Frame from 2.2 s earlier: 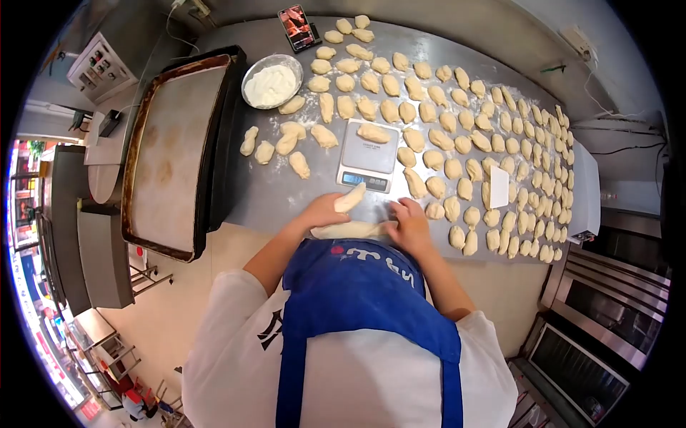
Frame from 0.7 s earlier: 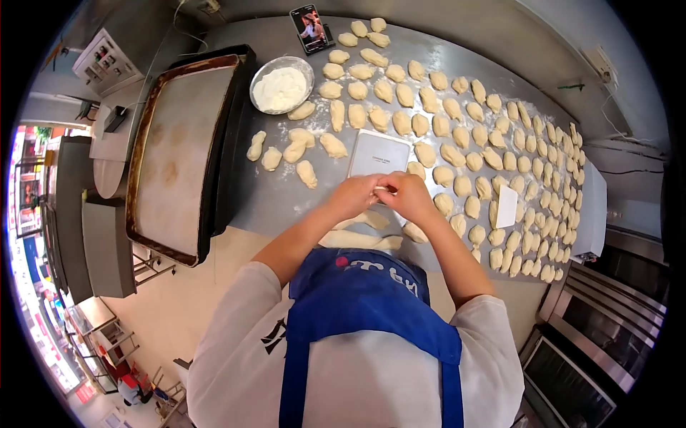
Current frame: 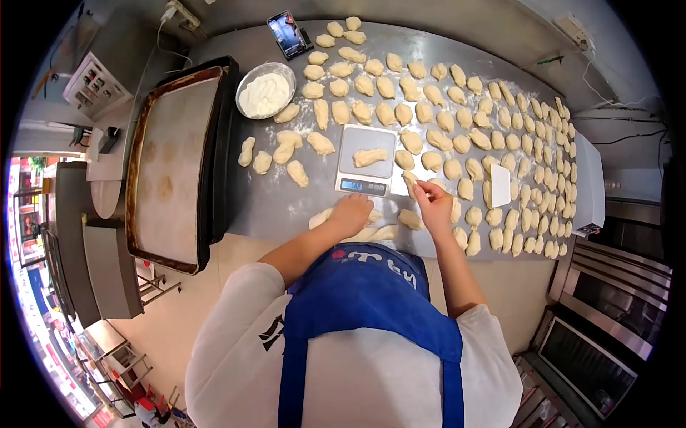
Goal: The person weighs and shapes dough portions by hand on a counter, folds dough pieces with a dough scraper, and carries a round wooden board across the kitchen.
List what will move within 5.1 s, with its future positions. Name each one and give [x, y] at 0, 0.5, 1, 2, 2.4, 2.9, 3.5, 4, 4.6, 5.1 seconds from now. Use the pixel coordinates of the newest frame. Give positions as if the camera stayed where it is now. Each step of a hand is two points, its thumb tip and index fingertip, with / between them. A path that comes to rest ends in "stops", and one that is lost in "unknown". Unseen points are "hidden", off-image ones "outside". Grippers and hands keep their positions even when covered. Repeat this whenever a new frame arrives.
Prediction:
dough portion: [370, 156] [370, 156] [367, 154] [381, 44] stops
dough portion: hidden hidden hidden hidden hidden [349, 222] [367, 146] stops
left hand: [370, 226]/[369, 205] [368, 215]/[362, 202] [349, 224]/[347, 208] [351, 210]/[355, 206] [356, 238]/[359, 223] [352, 228]/[343, 217] [351, 217]/[342, 206] [340, 212]/[343, 209] [358, 231]/[358, 224] [356, 215]/[343, 204]
right hand: [415, 188]/[416, 186] [376, 199]/[375, 205] [374, 160]/[373, 147] [356, 215]/[347, 195] [362, 225]/[361, 219] [345, 231]/[347, 215] [349, 220]/[345, 205] [363, 222]/[364, 212] [361, 227]/[365, 217] [343, 212]/[340, 195]

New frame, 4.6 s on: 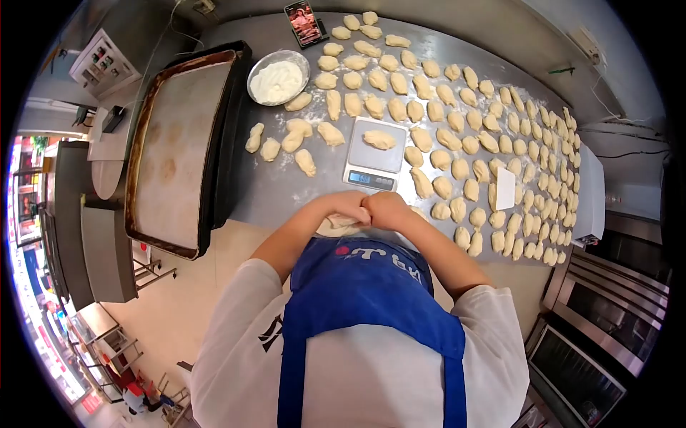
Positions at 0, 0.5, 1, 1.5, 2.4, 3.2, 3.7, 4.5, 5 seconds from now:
long dough strip: [341, 223] [342, 224] [340, 212] [338, 214] [349, 219] [347, 216] [360, 212] [354, 216] [342, 226]
dough portion: [378, 139] [378, 139] [387, 135] [410, 241] stops
dough portion: hidden [357, 194] [376, 152] stops
left hand: [364, 224]/[364, 217] [363, 208]/[350, 196] [338, 209]/[332, 195] [346, 206]/[338, 193] [361, 225]/[359, 217] [384, 226]/[378, 210] [368, 213]/[363, 191] [365, 210]/[362, 200] [369, 220]/[363, 214]
right hand: [368, 220]/[371, 210] [352, 203]/[350, 186] [399, 133]/[398, 131] [418, 240]/[422, 235] [378, 212]/[374, 211] [383, 213]/[386, 212] [390, 148]/[393, 148] [374, 208]/[371, 196] [374, 209]/[374, 206]

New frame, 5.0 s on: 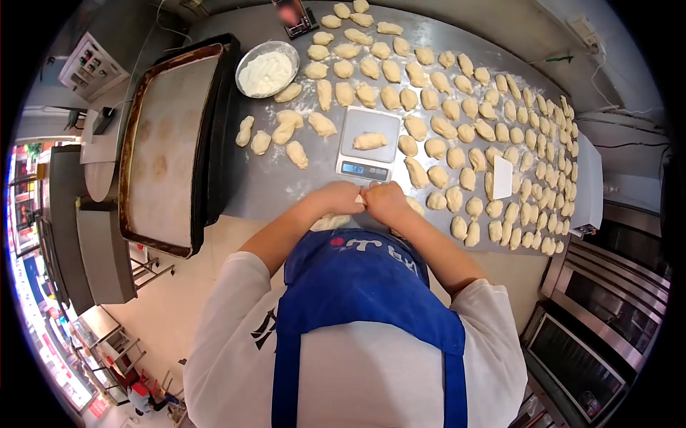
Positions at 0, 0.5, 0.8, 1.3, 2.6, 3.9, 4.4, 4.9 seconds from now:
long dough strip: [336, 218] [320, 208] [342, 204] [323, 208] [327, 210] [325, 199] [339, 198] [324, 204]
dough portion: [370, 141] [370, 141] [363, 142] [311, 173] stops
dough portion: hidden hidden [383, 121] [383, 121] [383, 121] [381, 159] hidden hidden
left hand: [363, 212]/[357, 206] [375, 216]/[367, 186] [344, 212]/[334, 197] [323, 177]/[334, 179] [355, 221]/[355, 213] [339, 209]/[334, 198] [346, 212]/[345, 196] [324, 225]/[320, 214]
right hand: [368, 201]/[368, 198] [365, 138]/[375, 105] [372, 150]/[371, 135] [331, 204]/[328, 181] [369, 212]/[368, 205] [392, 169]/[394, 163] [345, 204]/[340, 185] [336, 210]/[336, 203]

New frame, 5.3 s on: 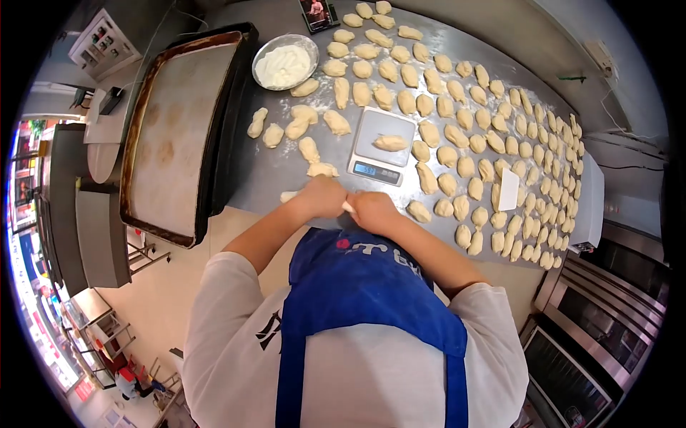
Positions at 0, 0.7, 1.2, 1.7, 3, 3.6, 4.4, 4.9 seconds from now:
long dough strip: [327, 202] [317, 201] [293, 201] [339, 201] [345, 208] [337, 191] [331, 190] [343, 210]
dough portion: [390, 142] [383, 143] [290, 178] stops
dough portion: hidden [393, 130] [393, 130] [393, 130] [393, 130] [388, 127] [441, 42] [441, 42]
left hand: [341, 210]/[334, 201] [336, 215]/[334, 199] [335, 210]/[331, 194] [347, 212]/[341, 203] [343, 208]/[335, 203] [336, 206]/[334, 185] [335, 200]/[332, 192] [348, 215]/[348, 214]
right hand: [352, 212]/[353, 205] [385, 149]/[386, 138] [299, 208]/[295, 196] [348, 210]/[345, 193] [349, 211]/[353, 206] [396, 132]/[394, 124] [342, 191]/[330, 169] [355, 215]/[354, 207]

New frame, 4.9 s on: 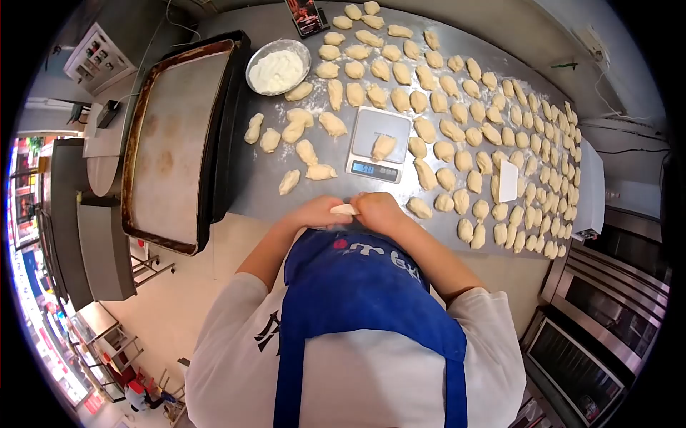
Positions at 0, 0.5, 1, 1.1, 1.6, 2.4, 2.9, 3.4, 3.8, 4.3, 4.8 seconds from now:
long dough strip: [343, 210] [346, 213] [336, 197] [333, 197] [353, 208] [339, 196] [332, 198] [329, 198] [342, 211] [344, 217] [354, 216]
dough portion: [383, 148] [383, 148] [383, 148] [383, 148] [383, 148] [381, 147] [399, 120] [457, 38] [455, 45] stops
left hand: [349, 215]/[348, 213] [344, 217]/[334, 210] [333, 206]/[330, 193] [334, 201]/[333, 193] [362, 216]/[361, 202] [345, 214]/[339, 185] [331, 207]/[324, 189] [325, 204]/[317, 193] [348, 218]/[349, 206] [335, 224]/[336, 217] [369, 230]/[366, 213]
right hand: [356, 215]/[354, 206] [350, 216]/[351, 210] [350, 173]/[347, 166] [343, 195]/[339, 188] [358, 211]/[359, 205] [392, 144]/[396, 138] [402, 128]/[403, 116] [440, 49]/[444, 44] [343, 219]/[335, 199] [363, 220]/[360, 211] [360, 220]/[360, 214]

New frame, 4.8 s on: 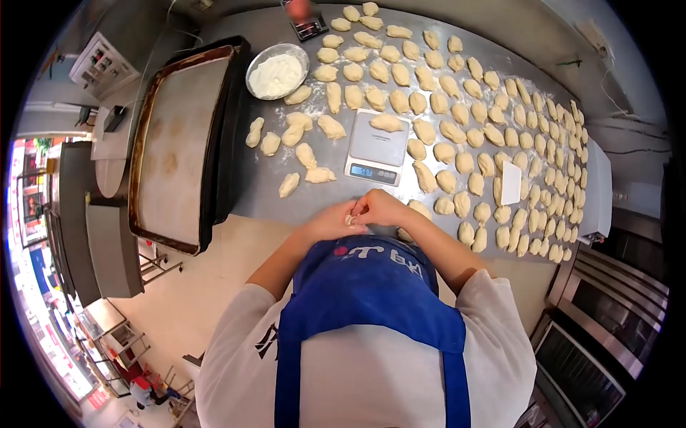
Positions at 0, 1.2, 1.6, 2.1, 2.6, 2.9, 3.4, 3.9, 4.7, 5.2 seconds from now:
long dough strip: [350, 219] [338, 203] [338, 194] [349, 211] hidden hidden hidden [334, 217] [342, 221] [349, 223]
dough portion: [386, 123] [381, 122] [381, 140] [381, 140] [381, 140] [381, 140] [381, 140] [376, 137] [337, 198] [337, 198]
dough portion: hidden hidden hidden hidden hidden hidden [356, 180] [392, 124] stops
left hand: [365, 233]/[363, 216] [336, 213]/[333, 194] [340, 206]/[340, 201] [358, 216]/[354, 217] [355, 225]/[357, 218] [356, 221]/[351, 214] [342, 221]/[337, 201] [343, 220]/[343, 216] [336, 233]/[345, 212] [350, 230]/[352, 216]
right hand: [356, 223]/[357, 217] [385, 130]/[388, 117] [372, 166]/[373, 150] [358, 217]/[353, 208] [352, 214]/[354, 211] [348, 211]/[352, 208] [351, 181]/[358, 163] [379, 146]/[382, 136] [341, 233]/[335, 227] [350, 230]/[351, 219]

